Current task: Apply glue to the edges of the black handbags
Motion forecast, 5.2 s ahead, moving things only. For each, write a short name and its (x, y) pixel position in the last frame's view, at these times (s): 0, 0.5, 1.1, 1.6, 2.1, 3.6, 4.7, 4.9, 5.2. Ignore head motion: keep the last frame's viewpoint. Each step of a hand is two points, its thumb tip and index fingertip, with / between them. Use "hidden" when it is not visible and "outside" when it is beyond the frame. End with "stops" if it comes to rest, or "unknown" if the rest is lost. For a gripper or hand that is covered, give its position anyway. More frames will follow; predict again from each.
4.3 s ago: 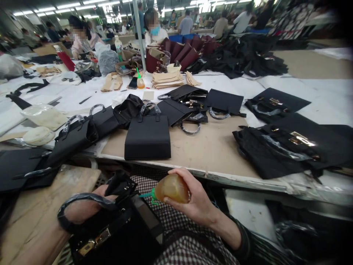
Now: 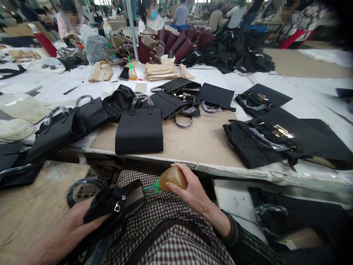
amber glue bottle with green nozzle: (172, 180) (155, 175) (159, 179) (164, 180) (162, 188) (170, 205) (173, 201) (172, 191) (173, 196)
black handbag with gold clasp and loose lining: (110, 215) (110, 218) (111, 221) (113, 220) (115, 224) (115, 224) (123, 224) (122, 220) hidden
left hand: (105, 212)/(110, 209) (104, 220)/(112, 214) (110, 223)/(111, 228) (107, 237)/(111, 234) (111, 244)/(114, 245) (107, 229)/(108, 219) (119, 233)/(121, 238) (118, 230)/(119, 235) unknown
right hand: (168, 183)/(171, 168) (149, 182)/(153, 166) (154, 186)/(157, 170) (160, 184)/(163, 172) (158, 190)/(160, 178) (171, 198)/(166, 200) (169, 198)/(169, 192) (167, 193)/(171, 182) (167, 200)/(170, 186)

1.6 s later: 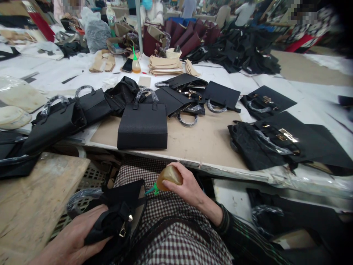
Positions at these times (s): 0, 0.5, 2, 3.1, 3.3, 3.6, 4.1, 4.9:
amber glue bottle with green nozzle: (168, 178) (165, 186) (175, 204) (177, 201) (176, 190) (177, 195) (204, 178) (185, 195)
black handbag with gold clasp and loose lining: (116, 217) (117, 221) (117, 220) (126, 221) (125, 218) hidden hidden (106, 202)
left hand: (110, 234)/(113, 232) (113, 241)/(117, 242) (109, 226)/(110, 216) (122, 231)/(124, 236) (122, 228)/(122, 233) unknown
right hand: (164, 183)/(167, 170) (162, 188)/(163, 176) (176, 197)/(170, 199) (175, 197)/(173, 191) (171, 191)/(174, 181) (171, 199)/(174, 185) (210, 172)/(200, 175) (178, 211)/(191, 177)

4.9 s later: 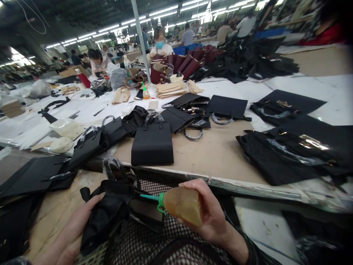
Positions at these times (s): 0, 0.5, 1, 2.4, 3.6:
amber glue bottle with green nozzle: (182, 205) (173, 204) (179, 188) (179, 191) (178, 204)
black handbag with gold clasp and loose lining: (121, 212) (122, 205) (127, 204) (131, 195) (132, 196)
left hand: (109, 198)/(114, 195) (112, 189)/(119, 188) (113, 189)/(119, 186) (119, 183)/(123, 179) (120, 183)/(124, 179)
right hand: (178, 220)/(185, 187) (176, 217)/(176, 190) (180, 184)/(179, 182) (173, 203)/(181, 176) (179, 211)/(175, 186)

